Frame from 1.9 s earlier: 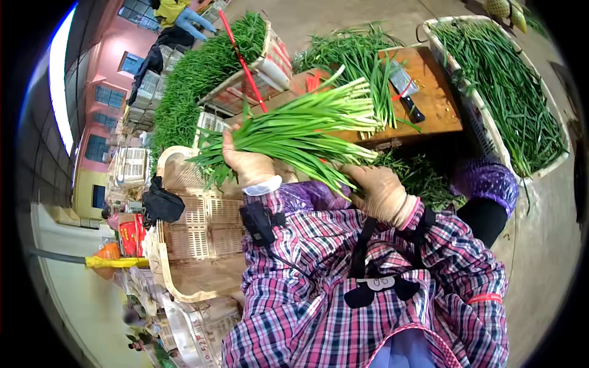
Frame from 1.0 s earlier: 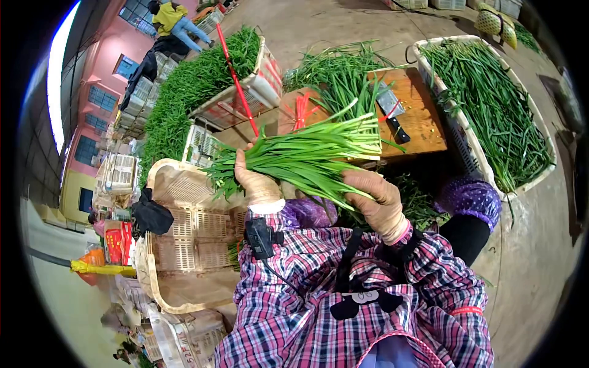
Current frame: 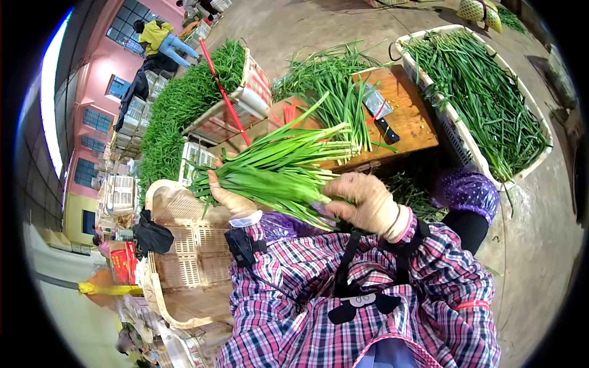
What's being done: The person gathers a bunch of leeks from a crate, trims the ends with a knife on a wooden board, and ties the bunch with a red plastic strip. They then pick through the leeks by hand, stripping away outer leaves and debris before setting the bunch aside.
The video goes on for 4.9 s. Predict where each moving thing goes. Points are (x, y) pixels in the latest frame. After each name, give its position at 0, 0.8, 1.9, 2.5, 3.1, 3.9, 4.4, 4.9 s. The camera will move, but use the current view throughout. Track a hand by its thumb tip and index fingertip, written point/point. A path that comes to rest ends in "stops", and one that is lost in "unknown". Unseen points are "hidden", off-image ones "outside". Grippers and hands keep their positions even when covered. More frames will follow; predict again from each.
bunch of green leeks: (271, 172) (269, 181) (258, 192) (255, 209) (254, 214) (223, 193) (203, 184) (182, 196)
left hand: (210, 169)/(219, 161) (199, 165)/(210, 162) (185, 172)/(196, 176) (177, 192)/(191, 196) (166, 200)/(183, 205) (185, 171)/(207, 178) (197, 191)/(217, 191) (163, 195)/(191, 200)
right hand: (332, 204)/(329, 186) (385, 221)/(379, 217) (396, 230)/(390, 222) (345, 216)/(342, 220) (351, 186)/(346, 162) (346, 175)/(341, 168) (344, 165)/(344, 162) (365, 173)/(368, 170)

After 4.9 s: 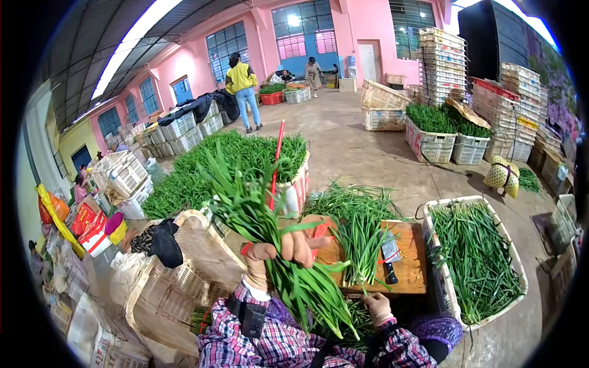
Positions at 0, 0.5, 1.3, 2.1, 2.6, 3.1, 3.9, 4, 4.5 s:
bunch of green leeks: (281, 253) (272, 246) (323, 257) (391, 275) (398, 269) (378, 279) stops
left hand: (273, 245)/(280, 258) (252, 215)/(260, 225) (308, 224)/(322, 230) (420, 242)/(407, 247) (367, 279)/(378, 289) (370, 301)/(376, 305) (371, 303)/(377, 306) (371, 303)/(377, 306) (372, 309)/(376, 314)
right hand: (364, 297)/(365, 296) (388, 235)/(389, 224) (353, 235)/(355, 186) (407, 265)/(388, 258) (406, 260)/(395, 259) (384, 262)/(388, 265) (377, 309)/(384, 303) (377, 312)/(385, 304) (372, 310)/(373, 307)

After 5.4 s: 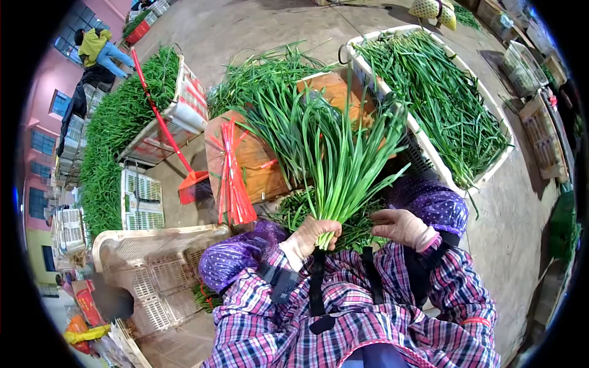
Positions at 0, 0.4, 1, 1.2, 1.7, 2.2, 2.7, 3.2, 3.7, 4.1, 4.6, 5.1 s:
bunch of green leeks: (342, 170) (340, 188) (318, 216) (316, 222) (304, 226) (302, 225) (310, 209) (315, 208) (324, 195) (319, 206) (312, 210) (309, 210)
left hand: (338, 225)/(338, 227) (309, 247)/(306, 228) (273, 253)/(264, 221) (270, 258)/(264, 223) (249, 261)/(246, 223) (244, 261)/(242, 225) (251, 256)/(235, 218) (255, 256)/(240, 220) (268, 257)/(246, 221) (265, 260)/(246, 223) (258, 259)/(244, 221) (257, 257)/(239, 224)
right hand: (374, 229)/(373, 214) (405, 230)/(398, 224) (378, 228)/(372, 228) (377, 216)/(366, 215) (370, 225)/(366, 214) (359, 244)/(354, 231) (348, 250)/(352, 243) (357, 253)/(361, 244) (361, 254)/(367, 247) (389, 211)/(387, 204) (380, 222)/(383, 212) (377, 239)/(366, 231)

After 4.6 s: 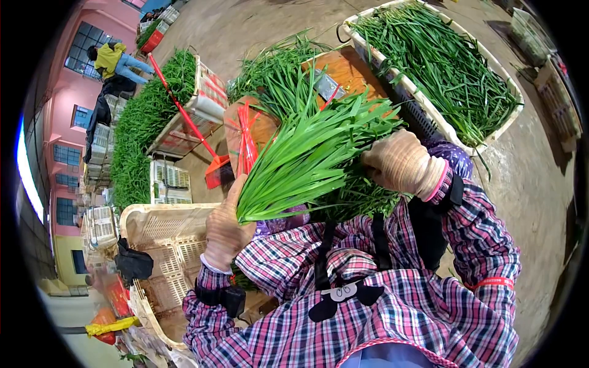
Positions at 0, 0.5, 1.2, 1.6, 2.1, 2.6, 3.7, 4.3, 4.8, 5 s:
bunch of green leeks: (304, 161) (301, 160) (306, 160) (312, 159) (304, 155) (252, 110) (306, 151) (314, 148) (316, 144) (309, 146)
single leek stalk: hidden hidden hidden (313, 202) (327, 218) (353, 178) hidden hidden hidden hidden
left hand: (256, 209)/(241, 171) (254, 207)/(237, 173) (256, 209)/(239, 170) (262, 209)/(244, 167) (256, 204)/(239, 168) (258, 156)/(267, 158) (306, 196)/(317, 198) (311, 211)/(315, 207) (307, 206)/(310, 208) (297, 205)/(301, 206)
right hand: (373, 171)/(376, 162) (368, 186)/(358, 179) (348, 188)/(348, 188) (326, 197)/(329, 203) (335, 213)/(336, 217) (363, 181)/(360, 178) (342, 173)/(339, 169) (324, 201)/(325, 195) (320, 204)/(320, 198) (311, 204)/(313, 201)

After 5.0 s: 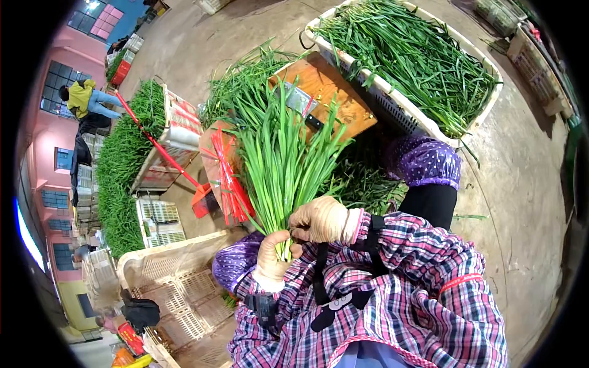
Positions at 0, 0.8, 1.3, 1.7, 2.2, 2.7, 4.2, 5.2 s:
bunch of green leeks: (285, 171) (263, 181) (266, 190) (266, 187) (262, 182) (264, 182) (272, 187) (280, 194)
left hand: (284, 232)/(288, 232) (268, 251)/(281, 246) (272, 253)/(286, 247) (275, 250)/(288, 244) (276, 247)/(288, 246) (280, 245)/(295, 245) (292, 261)/(302, 252) (293, 262)/(303, 252)
right hand: (297, 231)/(298, 227) (337, 164)/(333, 149) (321, 204)/(313, 196) (310, 225)/(308, 215) (308, 230)/(308, 223) (309, 237)/(310, 227) (310, 196)/(307, 191) (348, 114)/(344, 111)

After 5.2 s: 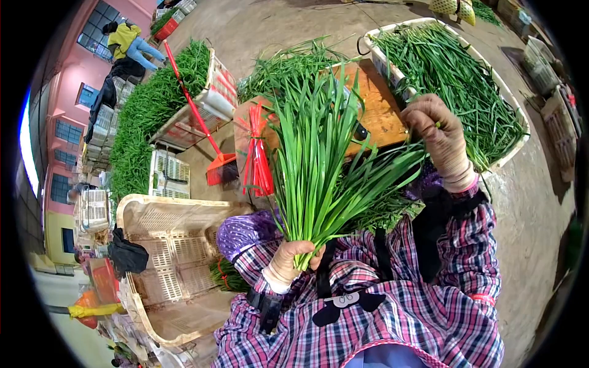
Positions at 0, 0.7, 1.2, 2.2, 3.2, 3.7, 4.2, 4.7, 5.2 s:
bunch of green leeks: (318, 175) (320, 169) (326, 170) (325, 174) (337, 176) (335, 170) (329, 161) (361, 168) (400, 167)
thin stripped leek leaves: hidden hidden hidden hidden hidden hidden hidden (521, 262) (445, 320)
left hand: (312, 243)/(322, 237) (314, 244)/(325, 238) (315, 248)/(327, 241) (316, 242)/(327, 237) (321, 244)/(331, 249) (319, 243)/(327, 250) (322, 238)/(332, 237) (331, 230)/(333, 237) (357, 221)/(355, 227)
right hand: (411, 114)/(405, 112) (338, 195)/(337, 188) (339, 216)/(335, 208) (333, 202)/(338, 192) (340, 222)/(339, 216) (335, 224)/(339, 217) (349, 180)/(352, 175) (559, 259)/(559, 250) (467, 322)/(467, 324)

